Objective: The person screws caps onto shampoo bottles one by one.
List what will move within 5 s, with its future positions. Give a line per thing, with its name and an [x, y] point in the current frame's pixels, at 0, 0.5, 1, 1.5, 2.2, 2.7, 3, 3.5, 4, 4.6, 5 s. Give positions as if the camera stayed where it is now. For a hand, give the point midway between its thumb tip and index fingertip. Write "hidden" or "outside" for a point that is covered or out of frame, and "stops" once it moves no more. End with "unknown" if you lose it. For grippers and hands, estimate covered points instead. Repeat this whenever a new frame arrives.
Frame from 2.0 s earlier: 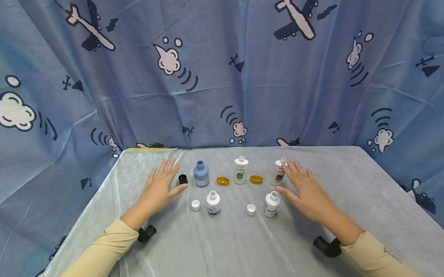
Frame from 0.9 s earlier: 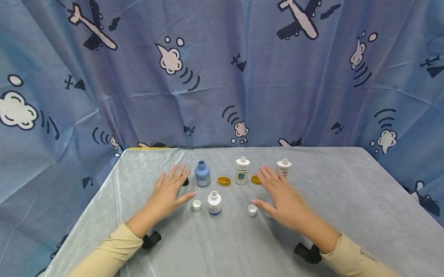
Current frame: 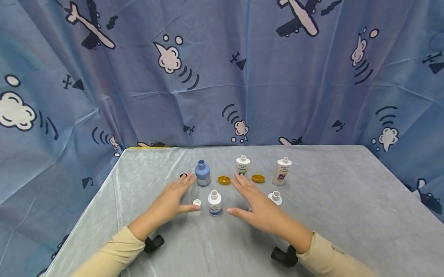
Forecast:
small white bottle with blue label: [215, 204] [215, 204] [215, 204] [215, 204] [214, 203] [217, 201] [225, 197] [240, 188] [248, 189] [253, 184] [253, 186]
small white screw cap: [197, 204] [197, 204] [197, 204] [197, 204] [197, 204] [197, 204] [198, 200] [207, 188] [219, 180] [229, 173] [232, 172]
left hand: [206, 191] [207, 197] [207, 201] [209, 202] [207, 204] [207, 204] [209, 200] [217, 188] [228, 180] [238, 173] [240, 172]
right hand: [237, 192] [229, 195] [226, 197] [223, 200] [220, 200] [222, 199] [229, 195] [244, 184] [251, 186] [257, 180] [256, 182]

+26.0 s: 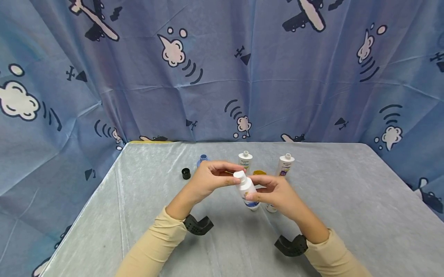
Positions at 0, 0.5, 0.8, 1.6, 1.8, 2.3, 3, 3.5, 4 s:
small white bottle with blue label: [248, 192] [241, 193] [237, 192] [221, 191] [217, 191] [213, 193] stops
small white screw cap: [239, 176] [236, 177] [232, 175] [218, 177] [215, 178] [211, 179] stops
left hand: [250, 175] [247, 176] [244, 175] [229, 177] [225, 177] [222, 179] [222, 180] [237, 171] [262, 184]
right hand: [252, 187] [251, 186] [251, 186] [250, 189] [250, 192] [251, 196] [256, 195] [273, 185] [287, 181]

